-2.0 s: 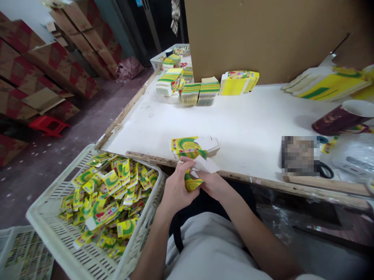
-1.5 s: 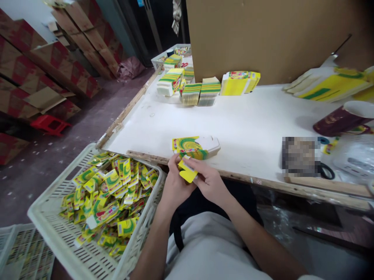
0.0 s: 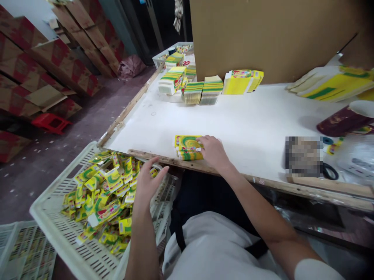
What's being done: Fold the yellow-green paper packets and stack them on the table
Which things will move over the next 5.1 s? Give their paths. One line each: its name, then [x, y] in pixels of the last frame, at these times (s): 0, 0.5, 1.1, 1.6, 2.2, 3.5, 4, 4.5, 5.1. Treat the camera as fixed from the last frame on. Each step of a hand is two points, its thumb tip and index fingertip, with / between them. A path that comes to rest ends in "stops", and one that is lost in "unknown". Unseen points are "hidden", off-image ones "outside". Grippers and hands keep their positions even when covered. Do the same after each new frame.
yellow-green paper packet: [191, 142] [157, 169] [190, 158] [196, 167] [189, 168] [189, 166] [188, 167] [194, 168] [194, 169]
left hand: [164, 168]/[156, 158] [140, 170]/[164, 160] [165, 163]/[157, 150] [203, 179]/[188, 158] [197, 180]/[189, 161] [193, 175]/[186, 159] [190, 176]/[185, 159] [195, 181]/[193, 160] [197, 180]/[193, 161]
right hand: [202, 147]/[195, 141] [173, 192]/[173, 171] [207, 164]/[197, 164] [207, 160]/[202, 147] [190, 184]/[186, 156] [199, 169]/[188, 162] [195, 172]/[187, 159] [195, 175]/[195, 158] [199, 170]/[194, 150]

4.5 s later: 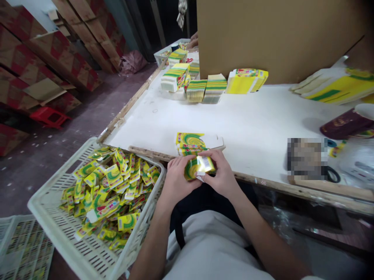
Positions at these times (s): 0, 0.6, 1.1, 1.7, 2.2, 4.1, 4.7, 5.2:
yellow-green paper packet: [198, 166] [198, 167] [188, 164] hidden hidden hidden hidden hidden
yellow-green paper packet: [197, 140] [197, 140] [197, 140] [191, 140] [188, 147] [168, 167] [184, 164] [196, 157]
left hand: [198, 179]/[196, 158] [200, 178]/[196, 159] [185, 169]/[177, 154] [186, 162]/[181, 153] [182, 154]/[170, 153] [165, 162]/[176, 158] [177, 159]/[180, 159] [178, 164]/[168, 154]
right hand: [199, 173]/[199, 156] [203, 168]/[199, 148] [200, 168]/[196, 148] [205, 148]/[199, 138] [194, 168]/[189, 162] [182, 189]/[180, 169] [187, 181]/[186, 171] [216, 167]/[205, 161]

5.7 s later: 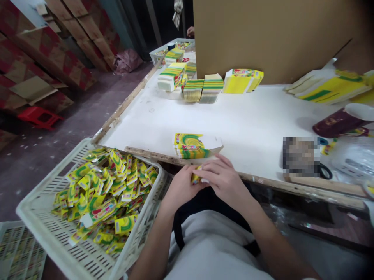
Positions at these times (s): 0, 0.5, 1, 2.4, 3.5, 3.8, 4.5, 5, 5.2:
yellow-green paper packet: [197, 174] [205, 171] [207, 170] [198, 172] [197, 172] [199, 172] [198, 171] [198, 168] [199, 167]
left hand: [208, 182]/[202, 166] [208, 183]/[202, 164] [208, 183]/[205, 168] [201, 182]/[198, 163] [199, 182]/[199, 163] [202, 182]/[199, 160] [204, 183]/[191, 153] [198, 178]/[195, 158] [198, 178]/[195, 158]
right hand: [207, 174]/[195, 172] [199, 172]/[193, 157] [202, 164]/[196, 155] [205, 183]/[191, 174] [202, 184]/[192, 181] [204, 183]/[192, 173] [203, 181]/[191, 168] [203, 176]/[195, 167] [202, 176]/[196, 164]

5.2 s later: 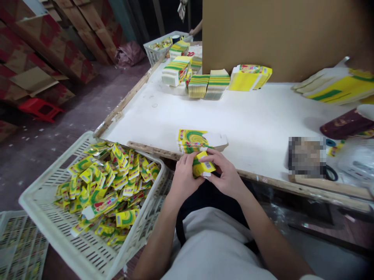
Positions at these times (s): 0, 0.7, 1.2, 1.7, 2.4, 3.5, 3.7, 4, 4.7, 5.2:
yellow-green paper packet: [200, 138] [200, 138] [193, 138] [167, 160] [167, 157] [178, 167] [176, 165] [174, 163] [155, 168] [122, 177]
right hand: [206, 173]/[201, 160] [210, 165]/[207, 150] [208, 147]/[201, 136] [183, 168]/[180, 153] [175, 166]/[171, 159] [182, 159]/[177, 146] [184, 161]/[180, 144] [189, 164]/[178, 158] [171, 175]/[163, 169] [210, 147]/[202, 136]

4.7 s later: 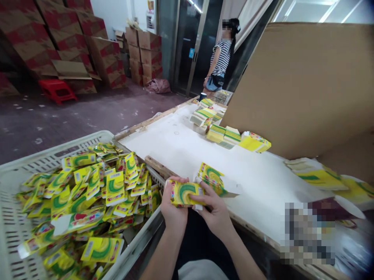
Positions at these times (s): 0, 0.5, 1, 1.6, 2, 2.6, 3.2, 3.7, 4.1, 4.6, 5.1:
yellow-green paper packet: [186, 194] [154, 192] [116, 189] stops
yellow-green paper packet: [214, 177] [214, 177] [211, 177] [178, 194] [198, 190] [214, 191] [211, 197] [191, 196] [191, 195] [197, 200] [74, 205]
left hand: [167, 182]/[175, 181] [162, 173]/[136, 163] [197, 187]/[193, 178] [167, 185]/[182, 185] [194, 184]/[194, 181] [215, 212]/[208, 187] [212, 203]/[204, 180] [166, 180]/[173, 178] [175, 186]/[181, 185] [181, 183]/[185, 190] [143, 172]/[114, 165]
right hand: [194, 207]/[189, 198] [228, 190]/[222, 176] [225, 190]/[221, 177] [187, 224]/[187, 202] [211, 197]/[208, 196] [221, 194]/[228, 175] [212, 202]/[207, 182] [201, 204]/[198, 188] [203, 205]/[197, 195] [202, 215]/[200, 202] [226, 188]/[220, 178]

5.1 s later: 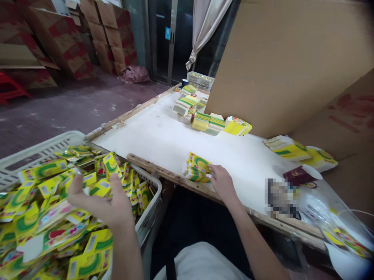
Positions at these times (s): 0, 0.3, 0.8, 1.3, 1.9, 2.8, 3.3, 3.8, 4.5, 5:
yellow-green paper packet: [200, 163] [199, 163] [182, 176] [186, 179] [197, 184] [201, 184] [180, 186] [122, 180] [115, 177] [115, 177]
yellow-green paper packet: hidden hidden [201, 163] [201, 163] [201, 163] [201, 163] [201, 163] [201, 163] [174, 187] [188, 179]
left hand: [121, 174]/[81, 172] [170, 173]/[165, 165] [179, 176]/[182, 167] [179, 182]/[180, 176] [204, 200]/[192, 171] [200, 193]/[186, 168] [169, 179]/[165, 169] [137, 175]/[107, 171] [167, 180]/[179, 172] [184, 181]/[183, 172]
right hand: [213, 174]/[207, 165] [214, 176]/[207, 164] [193, 192]/[196, 175] [190, 192]/[190, 183] [205, 191]/[193, 190] [205, 182]/[203, 164] [193, 199]/[186, 186] [208, 175]/[207, 160] [182, 212]/[187, 188] [192, 192]/[194, 188]

